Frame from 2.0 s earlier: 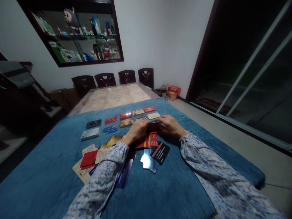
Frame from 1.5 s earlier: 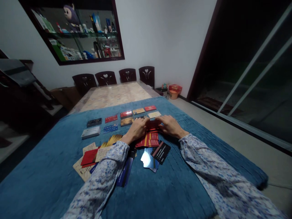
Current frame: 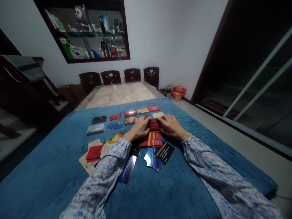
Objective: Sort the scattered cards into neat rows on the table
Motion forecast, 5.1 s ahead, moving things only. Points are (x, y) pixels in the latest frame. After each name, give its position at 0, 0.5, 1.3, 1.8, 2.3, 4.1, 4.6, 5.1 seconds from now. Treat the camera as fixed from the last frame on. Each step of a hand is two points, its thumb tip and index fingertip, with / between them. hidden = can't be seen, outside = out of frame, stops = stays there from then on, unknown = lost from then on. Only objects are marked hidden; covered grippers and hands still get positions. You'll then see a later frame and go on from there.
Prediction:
red card with white text: (154, 124) (151, 125) (126, 120) (114, 117) stops
left hand: (148, 129)/(151, 120) (145, 130)/(149, 121) (125, 126)/(127, 120) (115, 123)/(117, 120) (112, 122)/(113, 122) (111, 123)/(113, 121) unknown
right hand: (160, 127)/(156, 119) (157, 128)/(154, 120) (138, 123)/(136, 120) (126, 122)/(126, 118) (122, 120)/(122, 118) (123, 119)/(121, 118) (121, 119)/(120, 117) (124, 116)/(121, 114)

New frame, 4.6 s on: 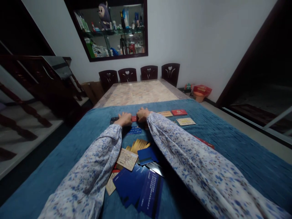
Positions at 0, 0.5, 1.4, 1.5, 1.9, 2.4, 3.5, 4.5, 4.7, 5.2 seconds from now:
right hand: (139, 120)/(138, 118) (143, 118)/(140, 115) (169, 122)/(170, 124) (173, 124)/(173, 126) (182, 133)/(184, 133) (188, 140)/(187, 136) (190, 140)/(189, 140) (192, 138)/(186, 129) (192, 138)/(185, 129) (186, 137)/(185, 126)

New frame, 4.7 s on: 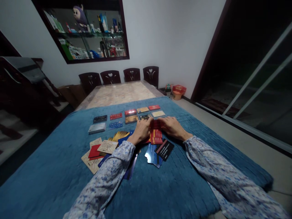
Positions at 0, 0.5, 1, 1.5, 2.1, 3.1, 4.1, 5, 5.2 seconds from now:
red card with white text: (156, 123) (156, 123) (154, 122) (148, 123) (132, 121) (115, 118) stops
left hand: (147, 128)/(152, 121) (148, 127)/(152, 120) (148, 126)/(149, 119) (142, 128)/(144, 120) (126, 128)/(128, 123) (112, 123)/(114, 120) stops
right hand: (162, 126)/(157, 120) (158, 126)/(157, 118) (156, 125)/(156, 116) (154, 126)/(150, 117) (137, 125)/(137, 121) (122, 120)/(122, 118) stops

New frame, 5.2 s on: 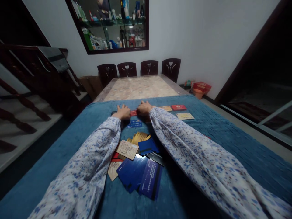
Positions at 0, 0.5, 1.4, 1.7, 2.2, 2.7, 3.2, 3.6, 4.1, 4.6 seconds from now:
red card with yellow stripe: hidden hidden (170, 142) (170, 142) (169, 142) (167, 142) (167, 141) (166, 140) (165, 138) (163, 135)
left hand: (130, 118)/(131, 114) (130, 117)/(132, 114) (152, 134)/(157, 129) (161, 143)/(170, 139) (157, 146)/(167, 145) (166, 146)/(160, 144) (166, 146)/(159, 146) (161, 145)/(157, 147) (159, 143)/(155, 144) (151, 133)/(155, 134)
right hand: (139, 115)/(139, 113) (146, 112)/(143, 110) (167, 123)/(164, 122) (171, 129)/(167, 127) (171, 135)/(165, 134) (170, 138)/(163, 135) (170, 138)/(162, 135) (169, 139)/(164, 137) (169, 138)/(164, 137) (169, 132)/(165, 132)

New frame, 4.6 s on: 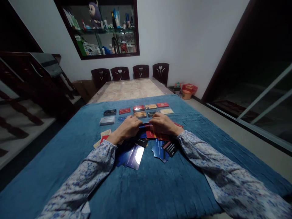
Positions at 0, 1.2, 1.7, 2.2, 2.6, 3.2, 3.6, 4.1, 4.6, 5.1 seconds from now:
red card with yellow stripe: (145, 125) (144, 124) (144, 123) (143, 124) (142, 123) (133, 119) (127, 114) (125, 111) stops
left hand: (137, 126)/(141, 126) (137, 127)/(141, 121) (136, 129)/(141, 121) (137, 130)/(140, 122) (135, 129)/(138, 123) (126, 125)/(129, 121) (122, 121)/(124, 117) (121, 116)/(123, 113) stops
right hand: (151, 124)/(149, 124) (151, 126)/(146, 120) (150, 127)/(145, 120) (150, 128)/(146, 120) (148, 128)/(145, 120) (139, 123)/(136, 117) (134, 119)/(133, 115) (132, 114)/(130, 111) stops

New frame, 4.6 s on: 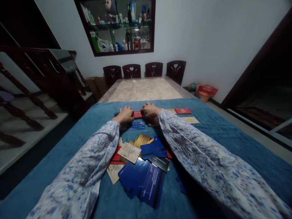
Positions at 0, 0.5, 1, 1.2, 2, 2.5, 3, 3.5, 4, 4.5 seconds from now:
left hand: (133, 118)/(134, 117) (132, 119)/(134, 118) (132, 119)/(132, 118) (132, 119)/(132, 118) (131, 119)/(132, 117) (128, 122)/(132, 119) (125, 133)/(132, 128) (124, 144)/(130, 141) (122, 151)/(130, 146) (122, 150)/(129, 147)
right hand: (144, 117)/(142, 115) (144, 117)/(142, 115) (144, 117)/(142, 115) (143, 117)/(141, 115) (143, 116)/(142, 113) (144, 118)/(142, 115) (144, 126)/(143, 126) (140, 142)/(139, 138) (137, 162)/(135, 152) (133, 155)/(137, 152)

